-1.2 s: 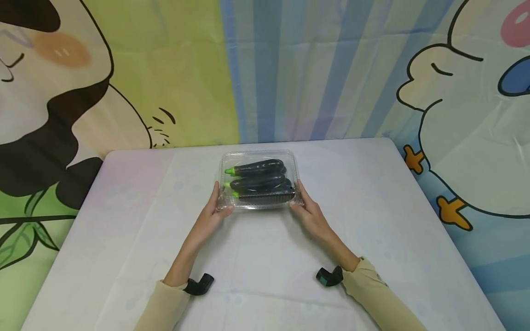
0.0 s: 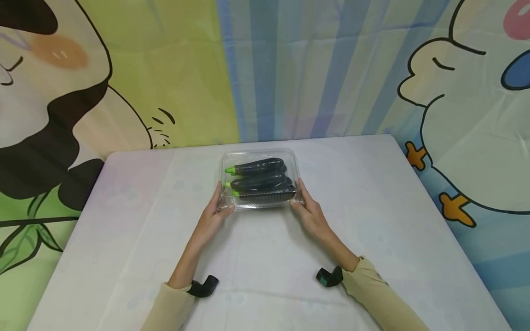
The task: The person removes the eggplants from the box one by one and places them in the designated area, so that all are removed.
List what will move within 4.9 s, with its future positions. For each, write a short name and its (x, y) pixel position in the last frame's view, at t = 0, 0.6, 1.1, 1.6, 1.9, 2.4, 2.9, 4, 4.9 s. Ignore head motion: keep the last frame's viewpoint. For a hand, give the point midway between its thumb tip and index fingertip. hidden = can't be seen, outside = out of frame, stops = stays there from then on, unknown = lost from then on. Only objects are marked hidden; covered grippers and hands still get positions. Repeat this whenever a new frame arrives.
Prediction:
right hand: (294, 189) (295, 188) (296, 187) (297, 187) (295, 187) (295, 187) (295, 186) (294, 182) (293, 168)

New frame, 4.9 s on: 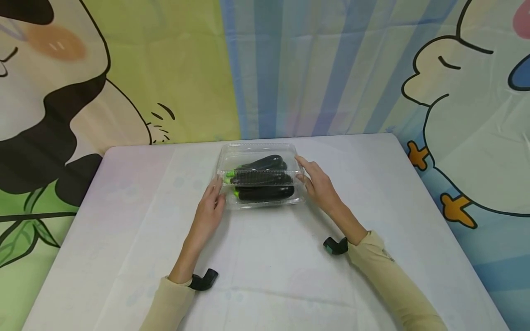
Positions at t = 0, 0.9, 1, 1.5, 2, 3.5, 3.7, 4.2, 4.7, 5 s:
clear plastic clamshell box: (259, 176) (259, 175) (259, 175) (260, 173) (260, 169) (259, 160) stops
right hand: (295, 166) (295, 162) (295, 160) (297, 144) (298, 135) (288, 117) (289, 117) (289, 118) (296, 121) (272, 153)

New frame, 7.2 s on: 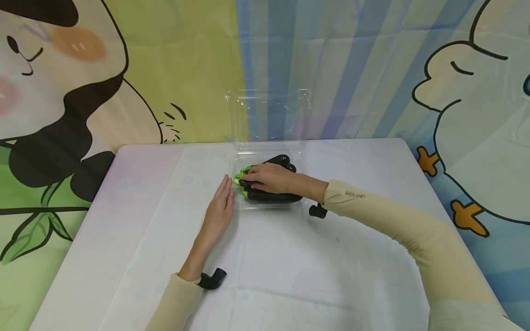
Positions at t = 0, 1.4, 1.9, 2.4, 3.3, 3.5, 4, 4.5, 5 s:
dark eggplant with green stem: (267, 177) (273, 173) (281, 168) (294, 165) (321, 162) (323, 160) (325, 161) (320, 158) (317, 156)
right hand: (244, 183) (259, 172) (269, 165) (286, 160) (314, 154) (318, 152) (321, 150) (316, 150) (314, 147)

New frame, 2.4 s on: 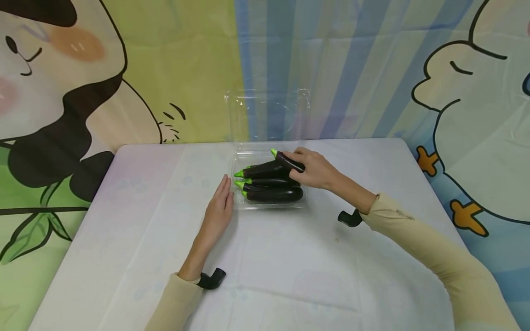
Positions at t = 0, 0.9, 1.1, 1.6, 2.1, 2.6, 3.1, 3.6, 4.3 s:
dark eggplant with green stem: (293, 165) (320, 162) (322, 160) (324, 161) (319, 158) (316, 156) stops
right hand: (285, 160) (313, 154) (317, 151) (320, 150) (315, 150) stops

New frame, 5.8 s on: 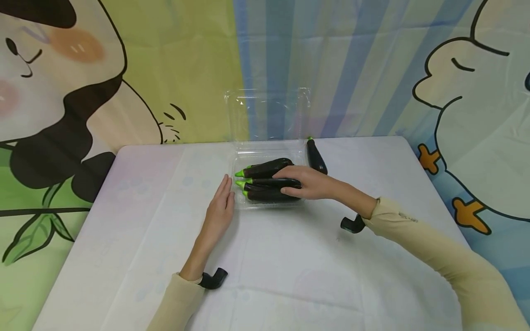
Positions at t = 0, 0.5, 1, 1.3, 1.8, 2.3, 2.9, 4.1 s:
dark eggplant with green stem: (272, 192) (270, 192) (271, 192) (271, 191) (270, 189) (271, 186) (274, 181) (300, 158)
right hand: (275, 186) (263, 195) (260, 197) (261, 196) (264, 190) (266, 185) (269, 181) (298, 159)

